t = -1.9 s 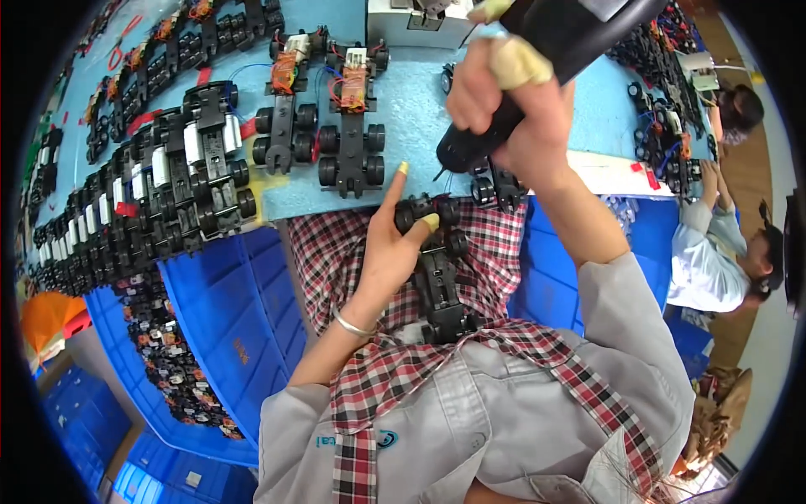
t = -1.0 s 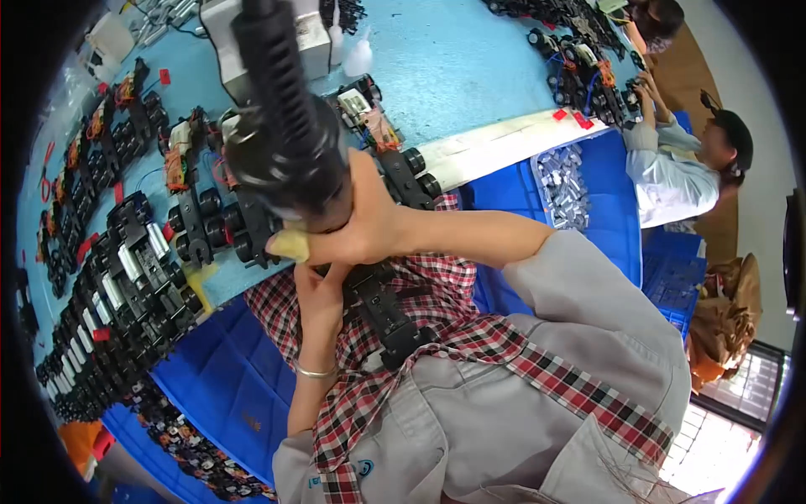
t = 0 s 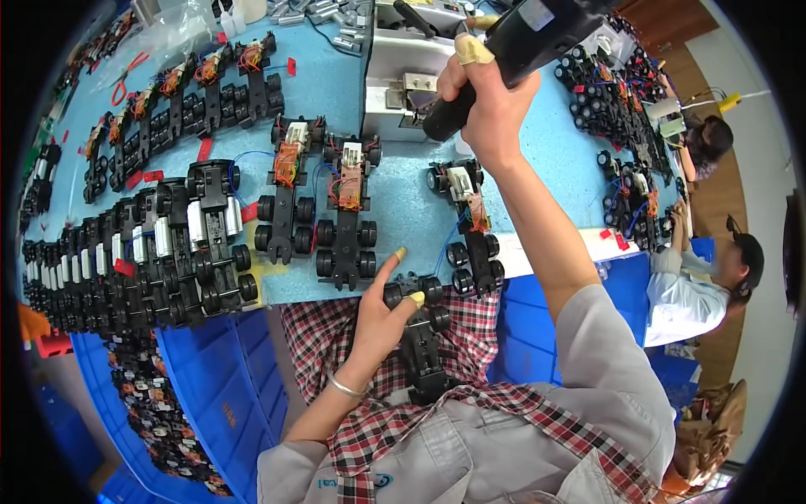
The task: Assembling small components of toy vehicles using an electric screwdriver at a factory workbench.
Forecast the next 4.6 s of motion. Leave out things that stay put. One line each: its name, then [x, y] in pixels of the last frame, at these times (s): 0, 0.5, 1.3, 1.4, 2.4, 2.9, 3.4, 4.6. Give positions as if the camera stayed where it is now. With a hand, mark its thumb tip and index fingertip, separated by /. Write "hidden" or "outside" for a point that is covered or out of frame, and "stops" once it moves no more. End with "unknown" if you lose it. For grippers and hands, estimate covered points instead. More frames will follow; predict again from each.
black electric screwdriver: [504, 60] [487, 88] [514, 100] [508, 98] outside [511, 21] [497, 118] [477, 194]
black toy truck chassis: [422, 338] [421, 337] [423, 340] [423, 341] [449, 281] [454, 281] [435, 310] [430, 331]
left hand: [419, 300]/[402, 257] [417, 303]/[403, 258] [420, 304]/[405, 261] [420, 304]/[406, 261] [458, 239]/[451, 193] [459, 246]/[453, 203] [429, 270]/[411, 228] [422, 286]/[401, 249]
right hand: [458, 53]/[461, 42] [447, 94]/[454, 79] [479, 95]/[487, 77] [474, 94]/[481, 77] outside [447, 25]/[457, 13] [493, 74]/[478, 93] [410, 258]/[415, 208]

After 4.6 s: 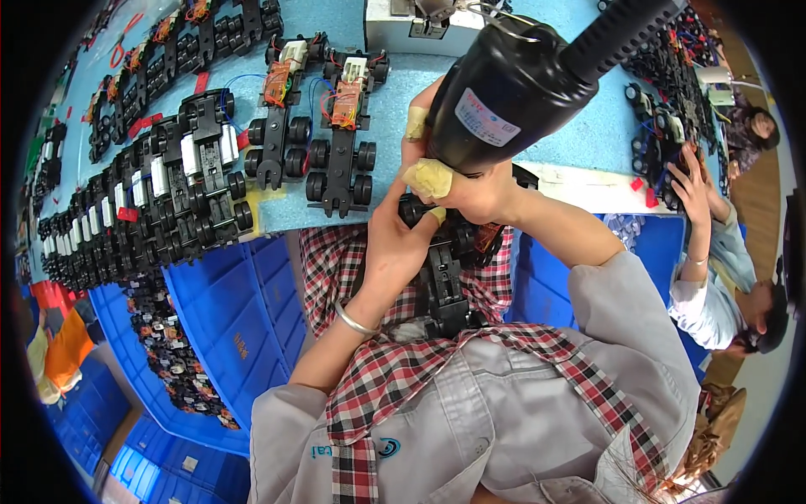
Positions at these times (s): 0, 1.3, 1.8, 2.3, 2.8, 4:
black electric screwdriver: [494, 107] [554, 29] stops
black toy truck chassis: [442, 265] [394, 246] [394, 165] [385, 137] [408, 149] [405, 141]
black toy truck chassis: [491, 233] [463, 217] [557, 160] [549, 143] [547, 154] [547, 154]
left hand: [436, 214]/[416, 172] [415, 206]/[406, 171] [517, 299]/[533, 258] [416, 222]/[443, 199] [417, 230]/[428, 213] [426, 236]/[434, 226]
right hand: [406, 179]/[416, 120] [450, 249]/[468, 222] [556, 167]/[541, 150] [556, 161]/[570, 136] [554, 111]/[561, 99] [637, 120]/[664, 109]

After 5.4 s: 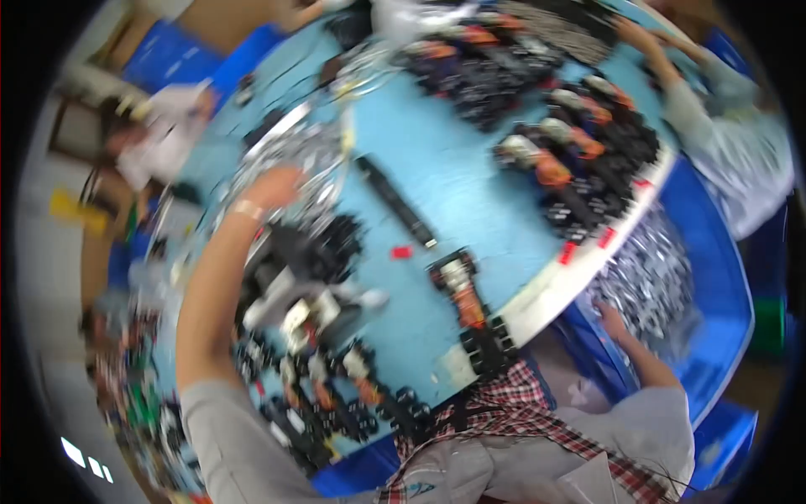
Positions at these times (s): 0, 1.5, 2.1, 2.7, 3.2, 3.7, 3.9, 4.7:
black toy truck chassis: [471, 311] [473, 319] [470, 328] [450, 327] stops
left hand: [293, 191]/[302, 180] [461, 318]/[451, 302] [453, 325]/[455, 312] [404, 336]/[394, 324] [337, 301]/[343, 296] [339, 325]/[351, 324] [350, 328]/[363, 333] [392, 359]/[388, 347]
right hand: [594, 319]/[593, 302] [490, 309]/[487, 297] [482, 301]/[477, 299] [641, 338]/[635, 332] [669, 364]/[675, 366] [660, 384]/[654, 383] [671, 380]/[671, 383] [645, 305]/[649, 298]

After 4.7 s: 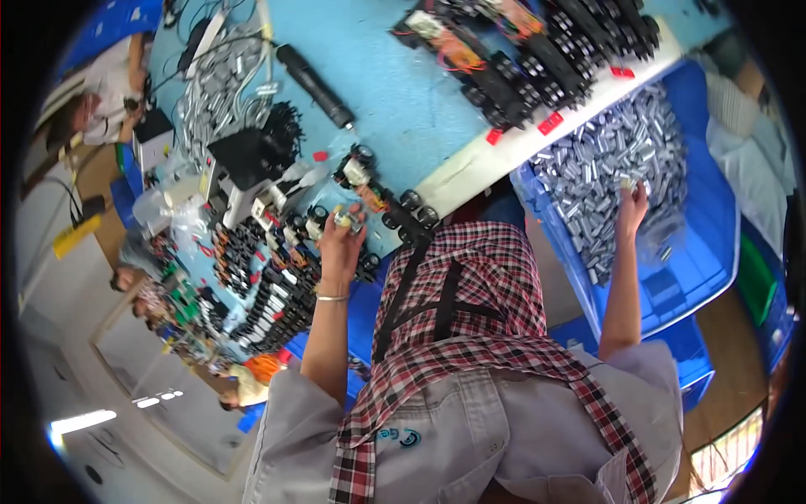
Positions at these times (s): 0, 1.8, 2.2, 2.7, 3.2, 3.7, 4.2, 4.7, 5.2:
small white glue bottle: [304, 187] [304, 187] [304, 187] [304, 187] [304, 187] [319, 189] [303, 127] [306, 138] [306, 138]
silver toy fuel tank: hidden hidden [262, 89] [317, 271] hidden hidden hidden [303, 208] [320, 259]
silver toy fuel tank: hidden hidden hidden hidden hidden hidden hidden [583, 205] [350, 218]
left hand: [346, 219]/[344, 206] [257, 119]/[255, 99] [263, 105]/[267, 82] [328, 273]/[327, 260] [315, 262]/[307, 238] [332, 210]/[331, 189] [293, 133]/[290, 128] [325, 194]/[306, 183] [343, 248]/[330, 234]
right hand: [623, 186]/[631, 179] [591, 198]/[588, 201] [554, 181]/[563, 179] [601, 200]/[599, 190] [578, 174]/[580, 165] [557, 183]/[565, 169] [566, 199]/[567, 190] [581, 213]/[587, 190] [357, 217]/[357, 204]

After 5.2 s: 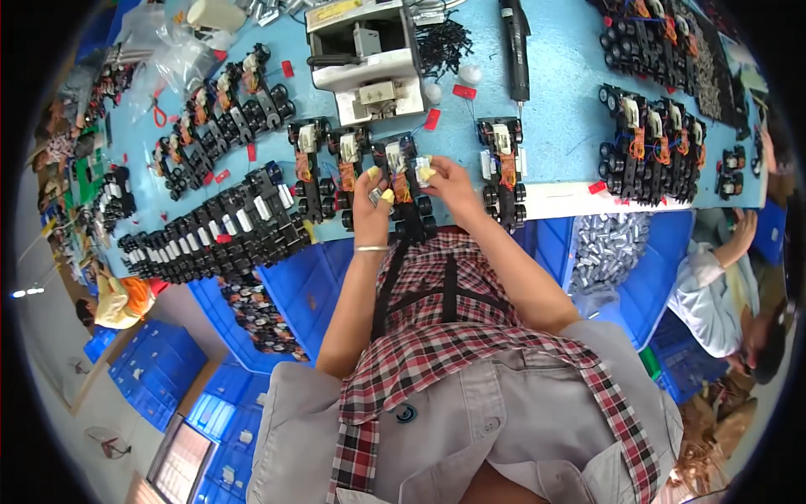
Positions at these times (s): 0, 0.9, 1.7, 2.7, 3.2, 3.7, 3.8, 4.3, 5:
black toy truck chassis: [404, 186] [439, 182] [440, 177] [449, 170] stops
black toy truck chassis: [351, 174] [351, 174] [351, 174] [351, 174] [351, 174] [356, 174] [357, 174] [380, 185] [386, 185]
silver toy fuel tank: [375, 194] [414, 174] hidden hidden [429, 168] stops
silver toy fuel tank: [423, 169] [457, 171] [464, 159] stops
silver toy fuel tank: hidden hidden hidden hidden [318, 202] [350, 194] [352, 191] [359, 187] [357, 173]
silver toy fuel tank: hidden hidden hidden hidden [481, 199] [379, 159] [382, 157] [401, 168] [408, 177]
left hand: [388, 194]/[374, 171] [418, 179]/[409, 162] [416, 177]/[415, 163] outside [326, 198]/[322, 177] [365, 190]/[350, 171] [367, 189]/[353, 170] [371, 188]/[366, 179] [366, 175]/[361, 161]
right hand: [426, 172]/[423, 159] [457, 178]/[453, 163] [487, 201]/[491, 180] [549, 245]/[550, 244] [486, 209]/[490, 190] [383, 163]/[389, 158] [383, 161]/[390, 157] [405, 175]/[412, 163] [414, 184]/[421, 175]

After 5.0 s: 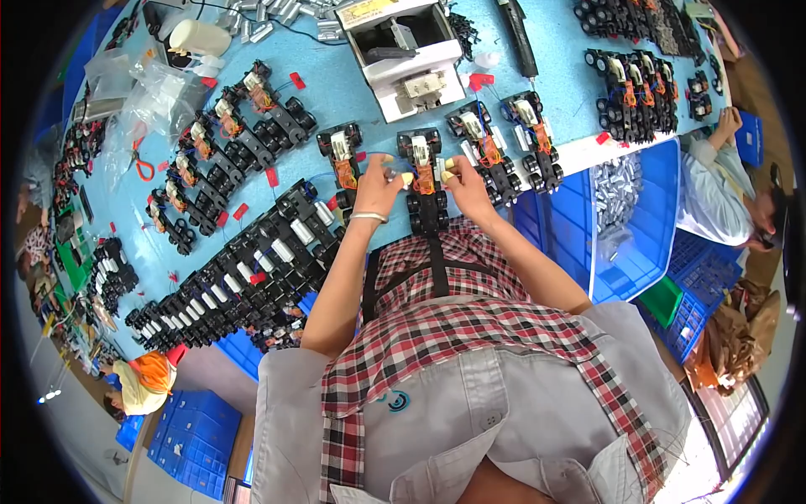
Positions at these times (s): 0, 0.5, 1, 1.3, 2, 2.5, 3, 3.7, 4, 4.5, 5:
black toy truck chassis: [424, 180] [424, 181] [428, 182] [444, 168] stops
black toy truck chassis: [345, 173] [345, 173] [345, 173] [345, 173] [345, 173] [345, 173] [345, 173] [368, 174] stops
silver toy fuel tank: [393, 175] [403, 173] [406, 178] [414, 176] [436, 170] [454, 166] hidden hidden hidden hidden hidden
silver toy fuel tank: [441, 169] [440, 167] [440, 165] [455, 158] stops
silver toy fuel tank: hidden hidden hidden hidden hidden outside [332, 198] [333, 173] [352, 170] [355, 172] [352, 176]
silver toy fuel tank: hidden hidden hidden hidden hidden hidden [417, 181] [392, 147] [393, 156] [389, 155] [385, 159]
left hand: [401, 176]/[390, 163] [400, 174]/[396, 164] [412, 182]/[413, 173] [411, 181]/[388, 157] [442, 20]/[451, 3] [424, 4]/outside [322, 199]/[324, 191] [340, 181]/[326, 166] [350, 172]/[350, 162] [355, 170]/[354, 160] [353, 173]/[359, 164]
right hand: [446, 174]/[450, 165] [442, 172]/[448, 162] [434, 173]/[447, 163] [469, 179]/[470, 160] [544, 188]/[544, 184] [574, 193]/[572, 193] [430, 189]/[418, 158] [390, 161]/[389, 140] [395, 163]/[392, 144] [399, 161]/[397, 151] [393, 166]/[391, 153]

